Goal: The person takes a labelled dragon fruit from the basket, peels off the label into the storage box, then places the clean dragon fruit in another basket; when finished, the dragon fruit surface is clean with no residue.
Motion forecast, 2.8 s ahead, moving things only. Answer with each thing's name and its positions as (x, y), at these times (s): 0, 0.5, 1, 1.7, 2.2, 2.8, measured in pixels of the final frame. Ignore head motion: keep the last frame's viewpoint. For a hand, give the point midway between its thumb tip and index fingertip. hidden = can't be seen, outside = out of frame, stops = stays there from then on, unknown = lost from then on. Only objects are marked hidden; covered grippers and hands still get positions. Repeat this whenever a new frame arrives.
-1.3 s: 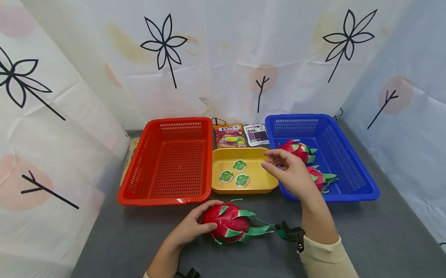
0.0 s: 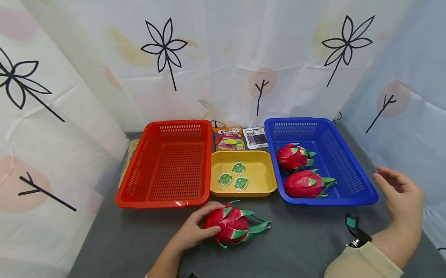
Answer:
pink dragon fruit with green leaves: (230, 225) (230, 224) (231, 229) (279, 231) (308, 174) (311, 141)
left hand: (222, 218) (222, 217) (221, 222) (259, 216) (290, 169) (308, 140)
right hand: (378, 171) (358, 170) (361, 171) stops

